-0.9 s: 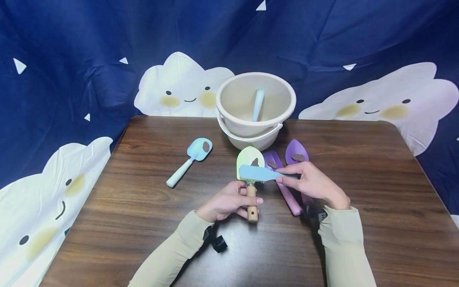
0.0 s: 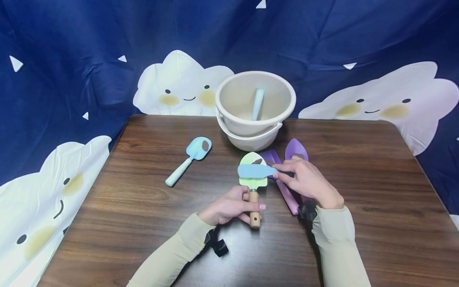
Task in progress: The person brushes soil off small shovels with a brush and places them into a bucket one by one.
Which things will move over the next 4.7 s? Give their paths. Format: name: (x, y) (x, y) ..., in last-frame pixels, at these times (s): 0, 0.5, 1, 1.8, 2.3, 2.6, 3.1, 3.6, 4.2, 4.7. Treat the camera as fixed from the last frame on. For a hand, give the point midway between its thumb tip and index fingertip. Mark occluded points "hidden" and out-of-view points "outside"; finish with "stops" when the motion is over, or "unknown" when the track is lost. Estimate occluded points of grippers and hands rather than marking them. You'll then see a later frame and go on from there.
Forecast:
light blue brush: (265, 171) (263, 162) (269, 156) (262, 173) (268, 160) (270, 156) (264, 177) (265, 173) (272, 159) (264, 173)
right hand: (279, 170) (277, 162) (284, 160) (276, 173) (282, 162) (284, 157) (278, 178) (279, 174) (286, 161) (279, 174)

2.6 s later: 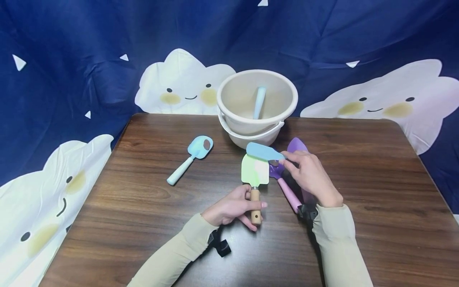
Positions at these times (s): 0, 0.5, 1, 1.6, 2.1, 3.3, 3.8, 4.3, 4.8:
light blue brush: (272, 155) (266, 176) (267, 172) (273, 158) (266, 172) (276, 155) (270, 174) (272, 170) (277, 157)
right hand: (286, 156) (279, 177) (280, 173) (288, 160) (280, 173) (290, 158) (284, 176) (285, 173) (291, 160)

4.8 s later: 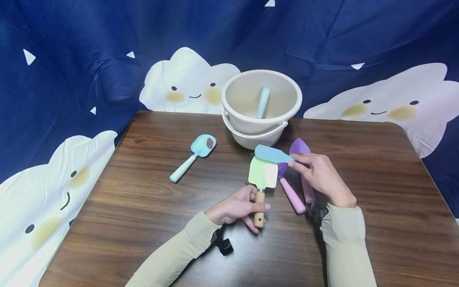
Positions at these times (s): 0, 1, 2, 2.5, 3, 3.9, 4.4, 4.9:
light blue brush: (280, 157) (298, 152) (286, 159) (270, 171) (271, 174) (276, 167) (284, 156) (282, 159)
right hand: (294, 160) (315, 157) (301, 164) (284, 174) (284, 176) (289, 169) (298, 161) (296, 166)

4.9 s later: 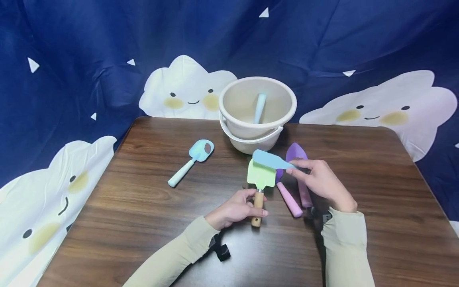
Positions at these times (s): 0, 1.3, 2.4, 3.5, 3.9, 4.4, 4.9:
light blue brush: (278, 163) (271, 176) (261, 179) (279, 162) (289, 165) stops
green shovel with wooden handle: (260, 187) (253, 186) (251, 187) (249, 194) (238, 185) (232, 138) (241, 128)
left hand: (272, 208) (264, 207) (261, 207) (253, 217) (244, 209) (244, 162) (253, 143)
right hand: (291, 169) (284, 179) (273, 181) (293, 166) (304, 170) (304, 171) (307, 172)

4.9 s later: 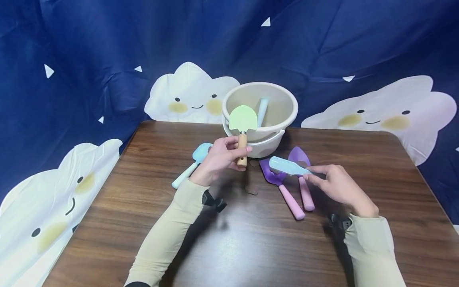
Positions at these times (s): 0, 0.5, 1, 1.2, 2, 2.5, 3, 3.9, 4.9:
light blue brush: (294, 168) (292, 168) (292, 169) (291, 169) (289, 170) (288, 172) (288, 174) (285, 174) (268, 179)
green shovel with wooden handle: (243, 131) (245, 127) (252, 118) stops
light blue shovel with pale handle: (196, 163) (196, 163) (196, 163) (196, 163) (196, 163) (196, 163) (198, 164) (219, 169) (238, 189)
left hand: (256, 145) (249, 135) (242, 139) (232, 146) (193, 169) (193, 172) (198, 175) (222, 185) (249, 210)
right hand: (309, 174) (307, 174) (307, 174) (306, 174) (304, 176) (303, 177) (302, 178) (300, 179) (281, 182)

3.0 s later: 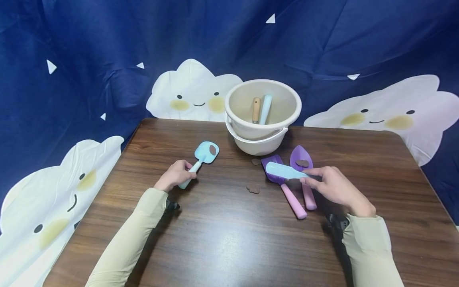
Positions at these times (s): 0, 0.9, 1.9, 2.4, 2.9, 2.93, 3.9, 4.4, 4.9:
light blue brush: (290, 173) (288, 173) (270, 178) (261, 183) (259, 182) (259, 182) (265, 169) (260, 178) (260, 179)
light blue shovel with pale handle: (200, 162) (221, 167) (241, 188) (243, 190) (241, 192) (241, 192) (244, 198) (245, 192) (245, 193)
left hand: (200, 173) (224, 183) (251, 209) (254, 211) (252, 214) (252, 214) (254, 219) (255, 213) (256, 214)
right hand: (305, 178) (303, 178) (283, 181) (275, 186) (274, 183) (274, 183) (279, 170) (273, 178) (273, 180)

